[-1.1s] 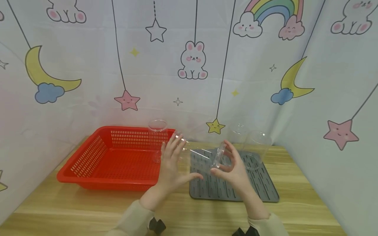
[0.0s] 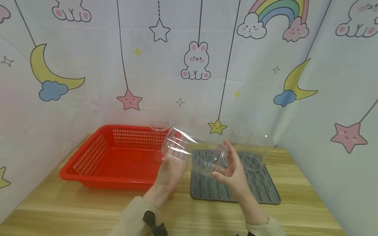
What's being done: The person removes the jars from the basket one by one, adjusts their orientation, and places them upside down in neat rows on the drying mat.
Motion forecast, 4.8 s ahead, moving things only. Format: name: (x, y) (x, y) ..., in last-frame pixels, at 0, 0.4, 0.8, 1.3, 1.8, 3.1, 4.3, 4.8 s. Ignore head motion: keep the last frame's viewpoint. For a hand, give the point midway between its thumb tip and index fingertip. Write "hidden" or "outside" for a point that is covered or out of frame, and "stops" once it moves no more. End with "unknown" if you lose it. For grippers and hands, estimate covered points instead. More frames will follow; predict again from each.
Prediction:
wide clear plastic jar: (194, 151) (194, 151) (196, 150) (204, 144) (208, 132) (210, 146) (211, 149) (211, 149)
left hand: (170, 141) (174, 143) (179, 143) (185, 134) (191, 124) (205, 138) stops
right hand: (213, 154) (213, 154) (215, 153) (222, 148) (246, 142) (270, 172) (268, 175) (268, 175)

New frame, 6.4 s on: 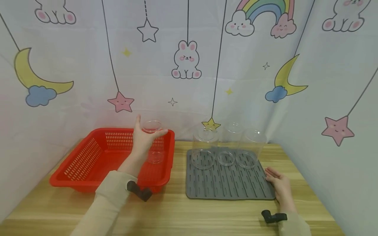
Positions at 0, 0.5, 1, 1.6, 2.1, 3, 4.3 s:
slim clear plastic jar: (154, 142) (154, 142) (154, 142) (154, 142) (152, 143) (152, 141) (171, 146)
left hand: (150, 121) (145, 130) (148, 132) (152, 132) (150, 133) (151, 131) (184, 141)
right hand: (262, 170) (262, 171) (262, 171) (262, 172) (262, 171) (267, 159) (246, 141)

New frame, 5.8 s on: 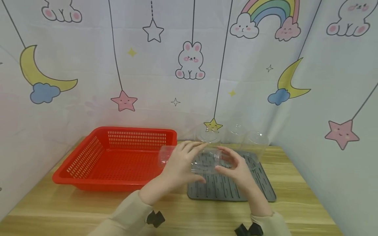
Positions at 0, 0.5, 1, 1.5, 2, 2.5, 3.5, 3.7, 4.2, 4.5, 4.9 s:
slim clear plastic jar: (190, 159) (208, 155) (212, 145) (196, 148) (194, 147) (198, 147) (228, 151) (235, 155) (246, 159) (250, 162) (256, 167)
left hand: (203, 161) (185, 145) (176, 143) (173, 139) (173, 137) (177, 134) (217, 144) (226, 146) (236, 149) (242, 152) (249, 156)
right hand: (213, 156) (230, 151) (234, 146) (216, 150) (214, 151) (216, 152) (263, 153) (267, 159) (267, 170) (265, 172) (265, 173)

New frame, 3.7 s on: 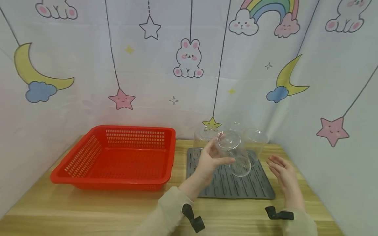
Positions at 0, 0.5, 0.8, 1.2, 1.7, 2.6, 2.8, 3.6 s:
slim clear plastic jar: (234, 153) (245, 157) (249, 160) (255, 165) (259, 167) (265, 166) stops
left hand: (224, 145) (235, 147) (240, 151) (248, 155) (255, 157) (263, 153) (262, 153) unknown
right hand: (266, 157) (266, 167) (264, 170) stops

